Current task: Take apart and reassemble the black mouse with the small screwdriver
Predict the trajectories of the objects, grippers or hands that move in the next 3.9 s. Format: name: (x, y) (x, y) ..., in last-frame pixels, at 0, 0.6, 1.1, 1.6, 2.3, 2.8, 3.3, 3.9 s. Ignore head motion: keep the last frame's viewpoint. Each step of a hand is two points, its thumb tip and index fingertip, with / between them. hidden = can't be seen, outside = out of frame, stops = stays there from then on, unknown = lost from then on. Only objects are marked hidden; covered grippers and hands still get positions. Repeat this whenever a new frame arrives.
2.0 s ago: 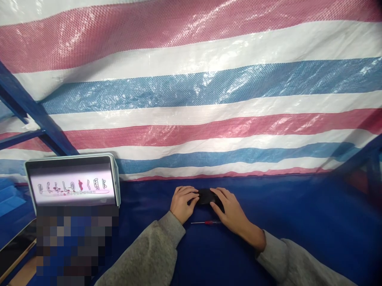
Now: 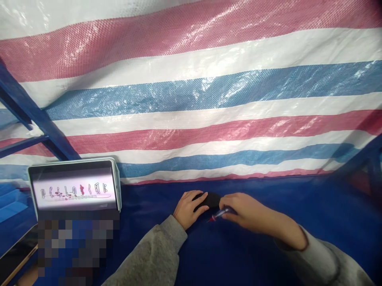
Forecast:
small screwdriver with clear and red handle: (216, 216) (226, 187) (227, 193) (226, 193) (225, 193) (226, 193) (227, 194) hidden
right hand: (224, 215)/(222, 215) (227, 185)/(227, 192) (229, 183)/(220, 184) (227, 185)/(215, 182) stops

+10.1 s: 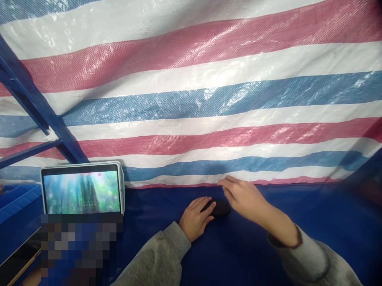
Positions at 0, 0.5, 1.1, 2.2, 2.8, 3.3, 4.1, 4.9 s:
right hand: (228, 186)/(219, 186) (229, 188)/(218, 184) (229, 186)/(219, 181) (226, 186)/(219, 181) (231, 185)/(219, 177) (227, 185)/(218, 183) stops

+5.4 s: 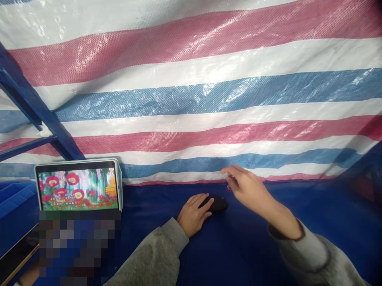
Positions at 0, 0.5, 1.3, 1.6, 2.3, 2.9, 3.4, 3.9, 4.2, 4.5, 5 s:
small screwdriver with clear and red handle: (229, 185) (218, 218) (210, 234) stops
black mouse body: (214, 204) (211, 204) (209, 204) (210, 204) (210, 206) (211, 208) stops
black mouse top cover: (215, 203) (211, 201) (209, 202) (210, 202) (210, 204) (212, 200) (211, 194) (209, 190) (208, 187) stops
green and brown circuit board: hidden hidden hidden hidden hidden hidden (210, 210) (209, 203) (211, 195) stops
left hand: (211, 212)/(215, 200) (205, 213)/(211, 197) (205, 201)/(206, 194) (204, 203)/(206, 195) (208, 215)/(207, 198) (206, 218)/(204, 192) (203, 208)/(204, 199) (204, 205)/(205, 200) (206, 198)/(208, 191) (208, 202)/(209, 190) (201, 201)/(211, 194)
right hand: (230, 177)/(221, 174) (226, 211)/(212, 208) (214, 207)/(210, 192) (213, 207)/(211, 196) (214, 208)/(212, 196) (216, 204)/(214, 192) (221, 196)/(216, 188) (222, 196)/(218, 188) (218, 201)/(215, 189) stops

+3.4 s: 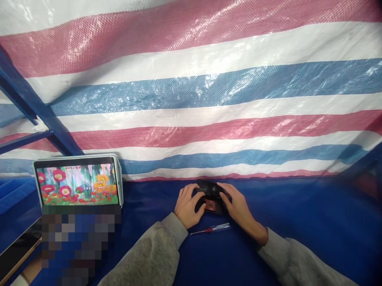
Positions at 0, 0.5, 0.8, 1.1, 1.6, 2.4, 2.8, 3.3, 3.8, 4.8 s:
green and brown circuit board: (210, 205) (210, 198) (212, 190) stops
left hand: (203, 203)/(205, 194) (204, 200)/(205, 195) (206, 193)/(208, 186) (208, 197)/(210, 186) (201, 196)/(211, 189) (205, 193)/(206, 182) stops

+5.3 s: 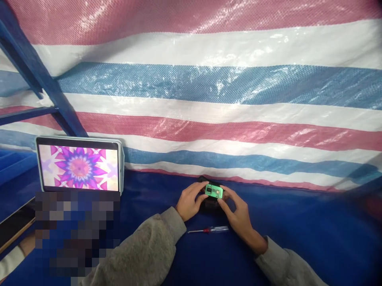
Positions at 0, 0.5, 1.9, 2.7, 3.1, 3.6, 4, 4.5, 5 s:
green and brown circuit board: (214, 191) (215, 191) (208, 202) (213, 202) (211, 201) (213, 201) (211, 201) (213, 203) (210, 201)
left hand: (207, 194)/(209, 183) (207, 196)/(210, 184) (205, 206)/(206, 199) (209, 204)/(210, 199) (208, 203)/(209, 197) (209, 203)/(210, 198) (211, 204)/(208, 198) (213, 206)/(211, 200) (210, 204)/(208, 198)
right hand: (221, 199)/(220, 187) (221, 201)/(221, 189) (231, 195)/(223, 196) (228, 195)/(221, 197) stops

